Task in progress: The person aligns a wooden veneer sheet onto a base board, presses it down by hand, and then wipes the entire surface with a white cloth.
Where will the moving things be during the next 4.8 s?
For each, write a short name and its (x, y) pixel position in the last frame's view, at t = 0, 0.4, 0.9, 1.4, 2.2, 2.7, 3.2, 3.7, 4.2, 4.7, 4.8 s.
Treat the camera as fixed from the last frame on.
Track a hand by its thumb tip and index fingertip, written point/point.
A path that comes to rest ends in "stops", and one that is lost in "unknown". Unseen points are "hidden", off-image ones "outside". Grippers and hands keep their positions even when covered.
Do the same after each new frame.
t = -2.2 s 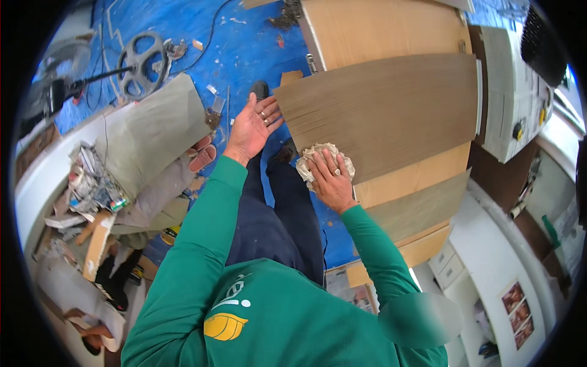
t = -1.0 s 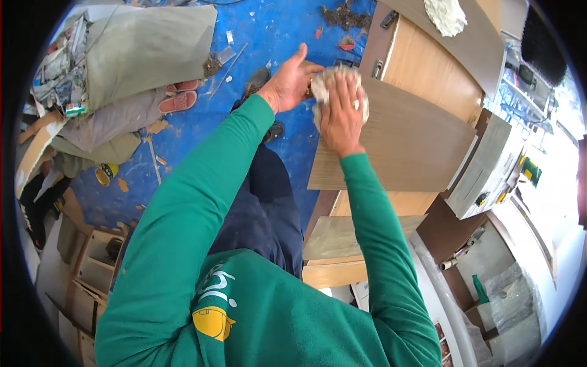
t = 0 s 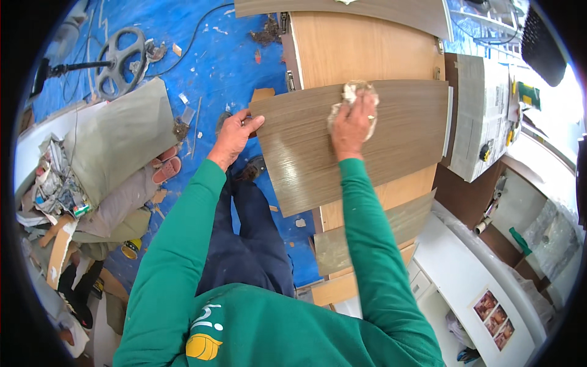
stained beige cloth pad: (354, 110) (343, 111) (310, 119) (379, 104) (388, 104) (380, 104) (428, 98) (424, 101) (422, 103) (428, 147) (424, 155)
left hand: (263, 117)/(263, 111) (262, 120)/(261, 114) (261, 123)/(261, 118) (257, 126)/(256, 118) (315, 138)/(327, 119) (313, 138)/(325, 119) (309, 138)/(322, 119) (302, 137)/(316, 118) (301, 134)/(313, 116) (301, 131)/(316, 113) (303, 131)/(318, 113)
right hand: (344, 108)/(354, 91) (335, 110)/(343, 95) (311, 120)/(312, 105) (376, 102)/(383, 90) (381, 99)/(389, 88) (372, 99)/(380, 87) (426, 92)/(434, 86) (416, 90)/(428, 87) (414, 90)/(427, 88) (427, 138)/(438, 141) (425, 145)/(434, 151)

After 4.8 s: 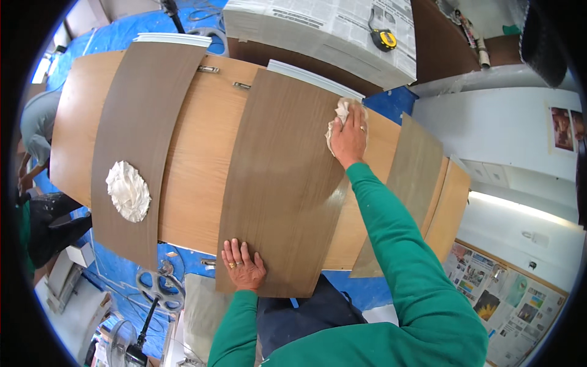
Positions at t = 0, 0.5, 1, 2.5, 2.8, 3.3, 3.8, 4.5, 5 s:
stained beige cloth pad: (347, 127) (284, 95) (275, 96) (308, 243) (323, 194) (345, 129) (304, 281) (345, 127) (302, 261)
left hand: (254, 254)/(243, 242) (253, 255)/(241, 243) (251, 258)/(240, 245) (263, 190)/(257, 169) (263, 196)/(255, 173) (265, 196)/(258, 173) (267, 186)/(257, 165) (263, 199)/(255, 176) (267, 186)/(259, 164)
right hand: (335, 120)/(350, 106) (266, 100)/(274, 80) (255, 103)/(261, 82) (291, 246)/(312, 230) (307, 194)/(327, 177) (333, 115)/(352, 99) (286, 287)/(303, 270) (335, 106)/(350, 89) (282, 267)/(300, 247)

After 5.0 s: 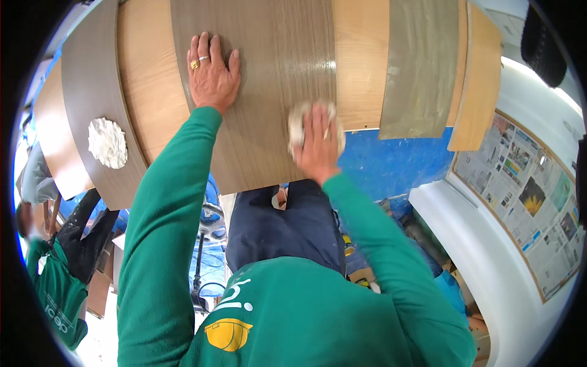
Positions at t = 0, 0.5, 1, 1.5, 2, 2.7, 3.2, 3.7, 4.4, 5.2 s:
stained beige cloth pad: (316, 131) (296, 53) outside (144, 142) (89, 80) (88, 96) stops
clean white cloth pad: (107, 142) (107, 142) (107, 142) (107, 142) (105, 145) (267, 134) (304, 159) outside (287, 165) outside
left hand: (234, 52)/(215, 35) (236, 62)/(224, 45) (246, 62)/(233, 44) (254, 58)/(242, 40) (117, 149)/(98, 157) (206, 128)/(193, 101) (239, 66)/(225, 38) (234, 73)/(221, 46) (234, 63)/(223, 37) (243, 74)/(235, 49)
right hand: (293, 144)/(306, 113) (272, 64)/(279, 32) outside outside (65, 100)/(69, 84) (253, 140)/(270, 105) (286, 165)/(302, 142) outside (268, 173)/(285, 148) outside

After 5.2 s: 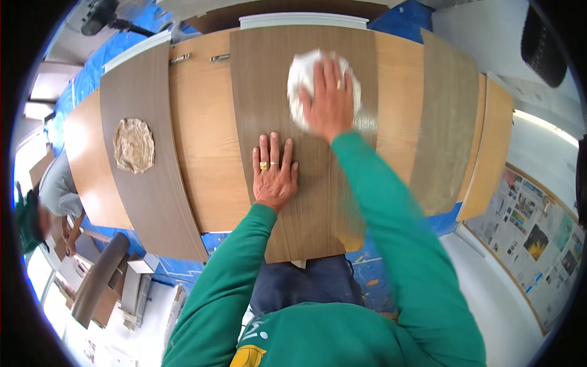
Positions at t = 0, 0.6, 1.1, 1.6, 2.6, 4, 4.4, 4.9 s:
clean white cloth pad: (323, 90) (302, 243) (264, 236) (249, 102) (267, 258) (268, 258) (269, 230) (255, 73)
left hand: (294, 165)/(287, 140) (273, 192)/(259, 175) (281, 249)/(283, 243) (284, 256)/(281, 247) (286, 245)/(285, 233) (281, 244)/(281, 236) (271, 240)/(262, 236) (279, 252)/(274, 255)
right hand: (301, 89)/(319, 63) (301, 225)/(318, 205) (274, 220)/(277, 195) (247, 95)/(248, 67) (277, 242)/(274, 221) (275, 238)/(277, 214) (272, 207)/(276, 182) (247, 68)/(254, 43)

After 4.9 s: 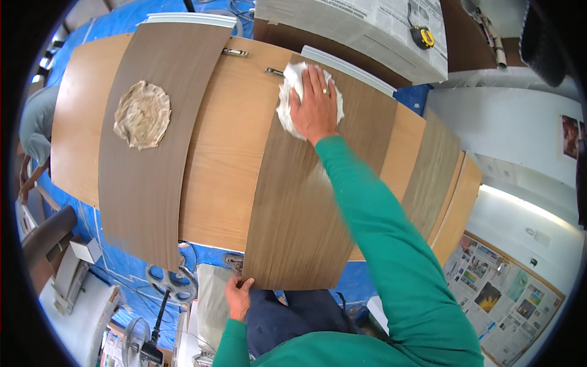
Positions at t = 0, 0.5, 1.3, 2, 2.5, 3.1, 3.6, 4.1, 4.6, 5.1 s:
clean white cloth pad: (309, 101) (315, 153) (370, 122) (334, 243) (335, 242) (383, 117) (328, 262) (339, 203) (388, 110) (308, 254)
left hand: (252, 280)/(246, 281) (248, 271)/(233, 262) (305, 178)/(295, 148) (310, 155)/(301, 124) (302, 159)/(296, 129) (305, 172)/(297, 142) unknown
right hand: (292, 93)/(306, 73) (298, 150)/(317, 128) (357, 110)/(381, 103) (319, 238)/(343, 227) (321, 237)/(345, 226) (377, 103)/(396, 97) (312, 260)/(334, 247) (323, 198)/(347, 183) (380, 96)/(401, 91) (290, 256)/(311, 238)

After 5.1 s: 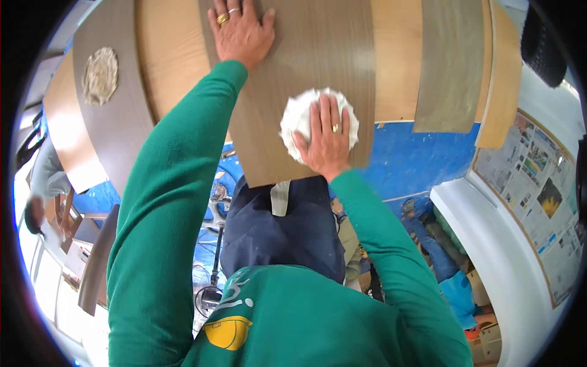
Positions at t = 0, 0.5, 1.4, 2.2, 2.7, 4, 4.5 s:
clean white cloth pad: (318, 126) (264, 90) (238, 2) (267, 92) outside outside outside
left hand: (271, 15)/outside (260, 176)/(248, 172) (266, 169)/(263, 172) (281, 168)/(275, 159) (278, 174)/(274, 167) (253, 69)/(231, 53) (264, 71)/(235, 55)
right hand: (296, 134)/(314, 105) (246, 104)/(244, 73) (220, 15)/outside (251, 92)/(256, 59) outside (237, 2)/outside outside

